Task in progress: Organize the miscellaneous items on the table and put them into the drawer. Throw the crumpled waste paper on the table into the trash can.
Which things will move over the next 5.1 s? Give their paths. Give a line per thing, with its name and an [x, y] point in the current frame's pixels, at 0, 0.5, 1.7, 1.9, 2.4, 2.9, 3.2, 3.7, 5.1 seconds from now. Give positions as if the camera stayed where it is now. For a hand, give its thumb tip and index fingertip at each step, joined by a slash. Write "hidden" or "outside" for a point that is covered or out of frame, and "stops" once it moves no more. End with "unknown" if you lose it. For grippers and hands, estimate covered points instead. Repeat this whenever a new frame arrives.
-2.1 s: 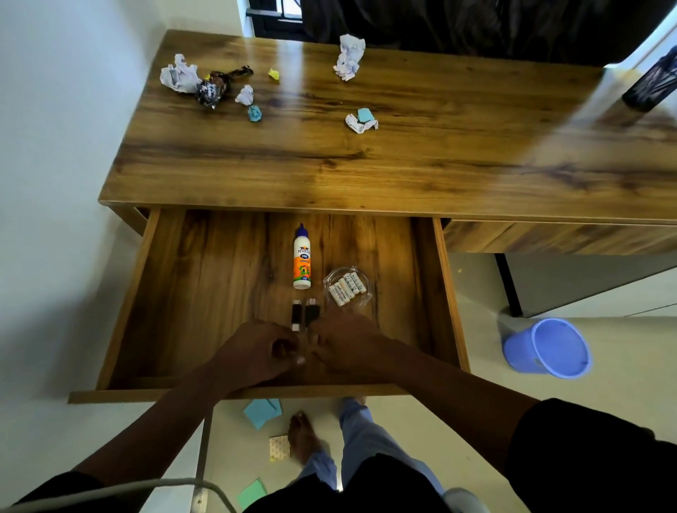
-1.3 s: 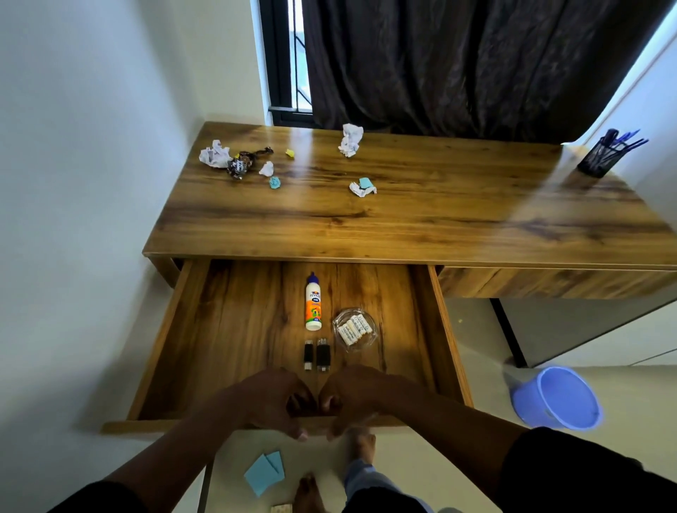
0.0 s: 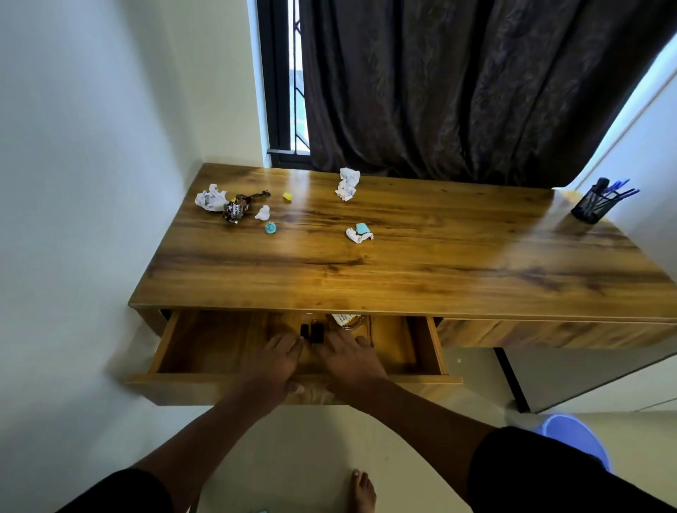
wooden desk drawer: [296, 358] [301, 342] [301, 323] [298, 319] [313, 315] [313, 315] [313, 315] hidden hidden
crumpled white and teal paper scraps: [360, 233] [360, 233] [360, 233] [360, 233] [360, 233] [360, 233] [354, 230] [344, 226] [318, 216]
left hand: [304, 387]/[302, 339] [308, 355]/[304, 293] [302, 323]/[300, 315] [296, 319]/[299, 310] [303, 319]/[305, 307] [313, 282]/[311, 278] [321, 234]/[326, 231] [328, 208]/[334, 217] [312, 196]/[326, 205]
right hand: [326, 387]/[320, 344] [323, 354]/[324, 294] [325, 311]/[319, 311] [327, 310]/[324, 316] [337, 316]/[332, 320] [327, 289]/[330, 292] [366, 247]/[345, 221] [342, 224]/[342, 220] [324, 193]/[324, 190]

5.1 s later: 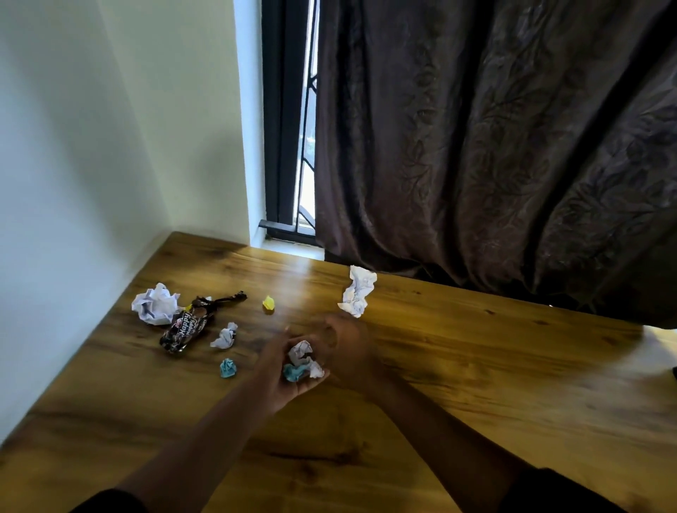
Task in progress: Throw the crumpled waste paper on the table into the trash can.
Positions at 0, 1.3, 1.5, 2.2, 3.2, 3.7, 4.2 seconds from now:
long crumpled white paper: [358, 291] [249, 318] [227, 330] [141, 371] [150, 371] [141, 370] [131, 368]
small teal paper ball: [227, 368] hidden hidden [216, 361] [120, 373] [110, 368] [98, 362]
small crumpled white paper: [224, 336] [224, 336] [224, 336] [224, 336] [222, 343] [148, 349] hidden
left hand: [297, 330]/[316, 345] [234, 304]/[267, 327] [208, 306]/[249, 308] [102, 351]/[145, 351] [119, 345]/[173, 348] unknown
right hand: [314, 333]/[316, 322] [261, 376]/[240, 343] [239, 361]/[227, 325] [209, 366]/[201, 353] [213, 347]/[213, 330] [133, 354]/[125, 339] [213, 315]/[212, 305]

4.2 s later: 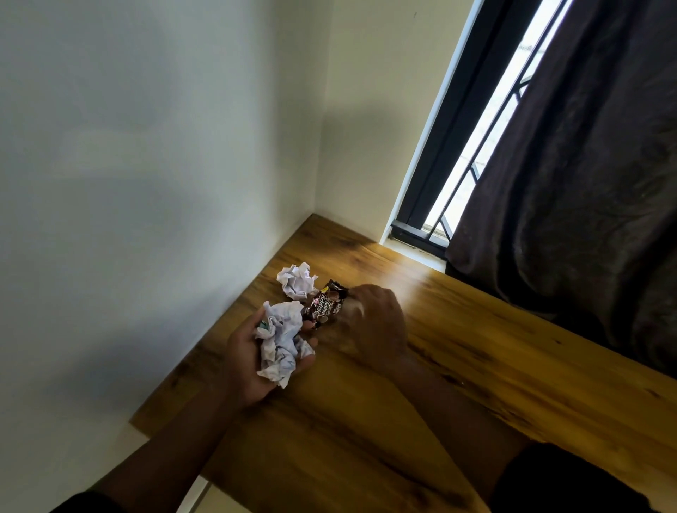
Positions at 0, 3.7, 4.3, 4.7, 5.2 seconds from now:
large crumpled white paper ball: [297, 280] hidden hidden [304, 323] [386, 345]
dark brown snack wrapper: [326, 304] [309, 318] [277, 332] [330, 332] [426, 355]
right hand: [354, 308]/[351, 297] [326, 310]/[322, 307] [289, 312]/[296, 317] [339, 309]/[348, 292] [468, 330]/[441, 316]

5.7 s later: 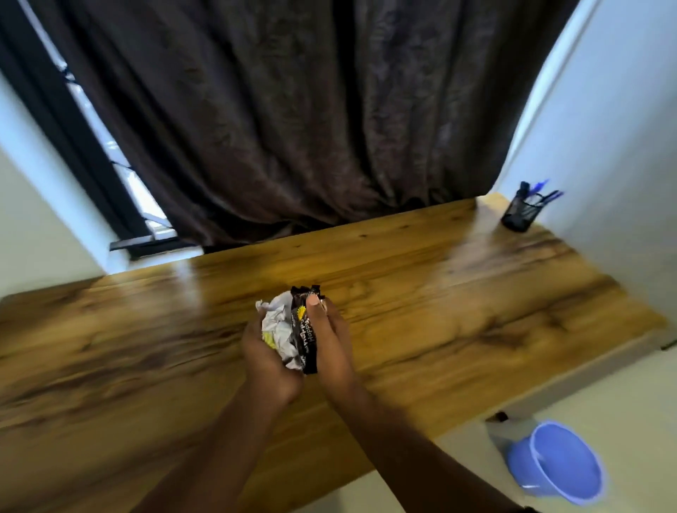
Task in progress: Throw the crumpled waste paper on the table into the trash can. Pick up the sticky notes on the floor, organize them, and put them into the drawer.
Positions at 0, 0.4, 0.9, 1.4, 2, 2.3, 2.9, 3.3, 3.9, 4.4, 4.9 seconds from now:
small yellow paper ball: [269, 340] [435, 343] [605, 371] outside [595, 440] [569, 452] hidden hidden hidden hidden hidden
large crumpled white paper ball: [279, 323] [458, 328] [643, 367] outside [620, 447] [588, 457] [593, 457] [597, 457] hidden hidden hidden
dark brown snack wrapper: [307, 329] [481, 345] [659, 395] outside [628, 467] [594, 476] [593, 462] [593, 462] hidden hidden hidden
left hand: [268, 305]/[300, 300] [448, 310]/[468, 308] [636, 347]/[650, 359] outside [612, 434]/[619, 450] [586, 445]/[587, 462] [568, 442]/[551, 457] [588, 440]/[577, 456] [645, 407]/[643, 427] [620, 432]/[594, 421] outside
right hand: [307, 297]/[298, 300] [506, 313]/[473, 314] outside/[660, 362] outside [645, 459]/[624, 449] [602, 467]/[582, 459] [594, 478]/[576, 477] [620, 474]/[598, 472] outside/[652, 412] [619, 390]/[606, 399] [425, 509]/outside

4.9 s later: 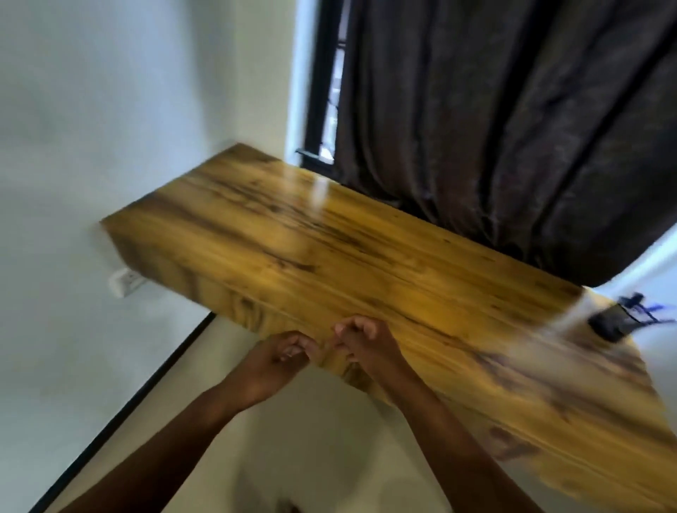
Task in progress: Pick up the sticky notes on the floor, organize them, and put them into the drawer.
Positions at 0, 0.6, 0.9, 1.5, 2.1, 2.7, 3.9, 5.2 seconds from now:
left hand: [308, 356]/[317, 356] [121, 487]/[135, 474] outside outside outside outside outside outside
right hand: [338, 327]/[332, 332] [147, 408]/[143, 412] [70, 471]/[70, 475] outside outside outside outside outside

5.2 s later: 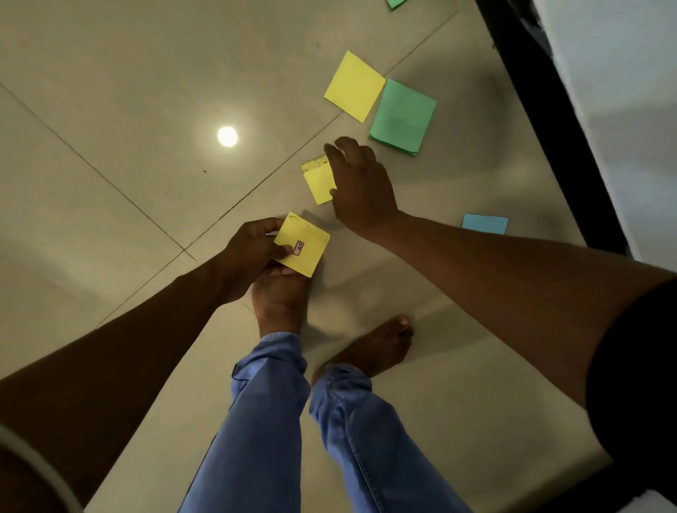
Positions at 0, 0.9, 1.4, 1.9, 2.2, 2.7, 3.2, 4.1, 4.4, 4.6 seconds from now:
yellow sticky pad with patterned back: [301, 244] [280, 245] [309, 249] [335, 199] [329, 196] [328, 184] [323, 197] hidden hidden hidden
yellow sticky pad with marked edge: [320, 180] [314, 188] [317, 229] [331, 226] [324, 221] [324, 208] [321, 219] [301, 236] [305, 240] [307, 238]
green sticky notes: [403, 116] [403, 116] [403, 116] [403, 116] [403, 116] [393, 126] [360, 155] [335, 234] [339, 232] [340, 230]
left hand: [292, 249]/[296, 226] [265, 247]/[275, 229] [288, 209]/[309, 212] [320, 218]/[326, 205] [314, 214]/[317, 203] [314, 203]/[317, 193] [313, 213]/[316, 203] [307, 213]/[327, 218] [303, 207]/[327, 215] [298, 204]/[325, 214]
right hand: [339, 193]/[334, 150] [337, 182]/[332, 177] [338, 222]/[340, 214] [352, 190]/[366, 183] [396, 127]/[409, 105] [403, 122]/[419, 97] [388, 140]/[382, 139] [348, 204]/[336, 202] [342, 207]/[332, 198] [346, 206]/[341, 201]

